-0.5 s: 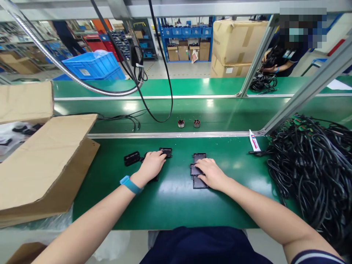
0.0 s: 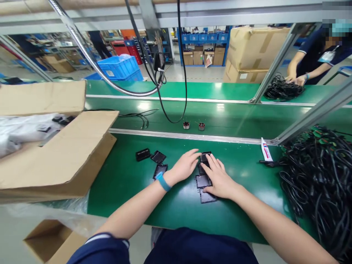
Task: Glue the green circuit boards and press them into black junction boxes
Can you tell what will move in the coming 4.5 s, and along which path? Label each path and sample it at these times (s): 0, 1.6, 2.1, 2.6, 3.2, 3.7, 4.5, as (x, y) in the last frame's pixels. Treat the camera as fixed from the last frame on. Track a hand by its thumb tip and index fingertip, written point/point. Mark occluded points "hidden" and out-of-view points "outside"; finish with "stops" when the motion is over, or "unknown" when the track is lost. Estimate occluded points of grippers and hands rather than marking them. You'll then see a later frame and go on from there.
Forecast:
black junction box half: (208, 196) (205, 194) (207, 190) stops
round green circuit board with cables: hidden hidden hidden hidden (273, 166) (291, 177) (300, 178)
round green circuit board with cables: hidden hidden hidden hidden (264, 158) (278, 166) (288, 166)
round green circuit board with cables: hidden hidden hidden outside (257, 151) (268, 155) (278, 156)
round green circuit board with cables: hidden hidden hidden hidden (250, 144) (258, 145) (269, 147)
round green circuit board with cables: hidden hidden hidden hidden (242, 137) (248, 134) (261, 136)
left hand: (195, 160)/(199, 156) (217, 203)/(223, 185) (219, 198)/(219, 174) (156, 152)/(150, 146) (262, 144)/(255, 148) (272, 146)/(257, 144) (285, 156)/(267, 149)

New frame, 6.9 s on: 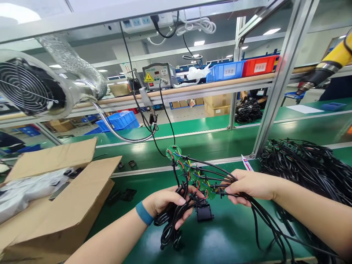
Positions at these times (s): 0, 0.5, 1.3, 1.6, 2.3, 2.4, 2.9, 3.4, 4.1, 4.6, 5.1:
round green circuit board with cables: (210, 193) (200, 205) (195, 202) (191, 192) (197, 170) stops
round green circuit board with cables: (202, 183) (198, 220) (195, 220) (195, 215) (195, 215) (195, 215) (196, 213) (196, 215) (196, 184) (197, 189) (192, 185)
round green circuit board with cables: (194, 175) (195, 236) (192, 236) (192, 233) (192, 233) (192, 233) (193, 228) (194, 228) (193, 224) stops
round green circuit board with cables: (184, 164) (191, 256) (188, 255) (187, 251) (187, 251) (187, 251) (189, 242) (191, 245) (190, 240) stops
round green circuit board with cables: (173, 153) outside outside outside outside outside (184, 261) outside (186, 261) stops
left hand: (184, 203)/(202, 198) (177, 217)/(188, 202) (197, 208)/(196, 204) (192, 196)/(186, 196) (197, 170)/(193, 170) (193, 171)/(190, 173) (190, 208)/(189, 203) (193, 234)/(190, 227) (193, 195)/(191, 185) (195, 192)/(189, 192) (192, 190)/(186, 190)
right hand: (225, 191)/(235, 200) (217, 209)/(205, 199) (205, 188)/(202, 191) (226, 184)/(230, 187) (221, 176)/(223, 177) (211, 190)/(214, 194) (191, 215)/(194, 213) (191, 217)/(194, 213) (194, 187)/(194, 185) (215, 194)/(215, 189) (279, 174)/(284, 175)

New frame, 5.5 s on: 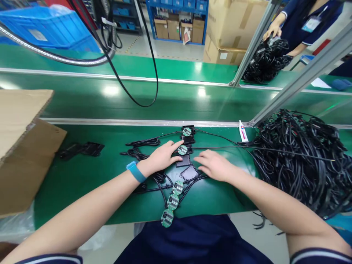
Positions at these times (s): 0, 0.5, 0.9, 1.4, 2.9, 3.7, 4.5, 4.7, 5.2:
round green circuit board with cables: (178, 188) (178, 188) (176, 187) (178, 191) (176, 140) (184, 136) stops
round green circuit board with cables: (173, 202) (173, 202) (171, 201) (172, 206) (166, 207) (166, 207) (163, 214) (163, 210) (164, 206)
round green circuit board with cables: (167, 218) (167, 218) (166, 218) (166, 223) (155, 219) (155, 219) (153, 226) (155, 222) (153, 221)
left hand: (182, 157)/(182, 145) (183, 152)/(185, 143) (168, 192)/(167, 182) (166, 216)/(165, 187) unknown
right hand: (202, 167)/(197, 161) (182, 169)/(185, 165) (183, 184)/(189, 180) (174, 195)/(178, 187) (272, 152)/(271, 155) (228, 147)/(229, 145) (162, 215)/(167, 212) (164, 210)/(165, 206) (163, 208)/(169, 206)

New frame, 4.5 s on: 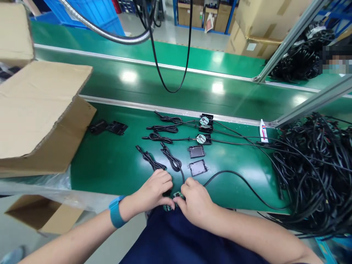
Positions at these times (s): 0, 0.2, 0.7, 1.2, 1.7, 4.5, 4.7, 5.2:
round green circuit board with cables: (178, 197) (178, 193) (183, 190) (189, 170) (199, 149) stops
round green circuit board with cables: (168, 205) (170, 203) (171, 200) (171, 200) (171, 200) hidden (197, 171) (196, 172)
white glue tube: (263, 132) (263, 132) (263, 132) (263, 132) (263, 132) hidden (266, 118) (266, 151)
left hand: (177, 209)/(167, 192) (181, 200)/(169, 190) (182, 200)/(188, 162) (184, 175)/(178, 172) (193, 157)/(189, 151) unknown
right hand: (177, 197)/(182, 195) (179, 193)/(180, 190) (181, 191)/(188, 190) unknown

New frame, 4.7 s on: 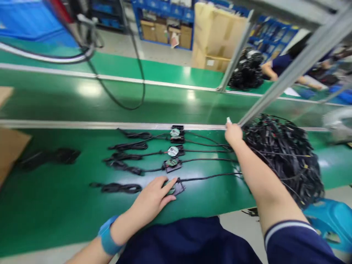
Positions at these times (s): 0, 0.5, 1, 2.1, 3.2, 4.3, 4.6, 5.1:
white glue tube: (229, 122) (212, 159) (182, 174) (143, 187) (143, 195) (147, 191) (146, 192) (137, 196)
left hand: (173, 195)/(176, 179) (166, 195)/(168, 181) (165, 195)/(167, 179) (168, 195)/(168, 185) (166, 194)/(168, 185) stops
right hand: (230, 128)/(227, 126) (217, 155)/(225, 142) (194, 167)/(191, 163) (160, 184)/(165, 189) (163, 189)/(163, 194) (165, 186)/(168, 191) (166, 186)/(167, 190) (156, 191)/(158, 197)

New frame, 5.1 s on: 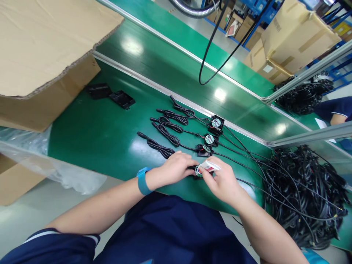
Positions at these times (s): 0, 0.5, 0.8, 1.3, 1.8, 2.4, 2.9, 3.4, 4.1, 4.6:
white glue tube: (210, 166) (246, 150) (234, 144) (225, 144) (228, 149) (226, 146) (232, 146) (225, 142) (222, 134) (224, 136)
left hand: (196, 172)/(197, 168) (202, 157)/(200, 148) (208, 152)/(203, 147) (206, 155)/(204, 148) (205, 156)/(204, 149) (204, 156)/(204, 148) (205, 156)/(204, 145) (205, 155)/(203, 143) (194, 138)/(196, 138) (195, 139)/(195, 138)
right hand: (203, 168)/(202, 174) (236, 148)/(231, 152) (226, 143)/(222, 149) (219, 144)/(219, 152) (222, 148)/(220, 156) (219, 145)/(216, 153) (222, 145)/(219, 151) (218, 141)/(216, 148) (216, 133)/(213, 135) (217, 134)/(215, 137)

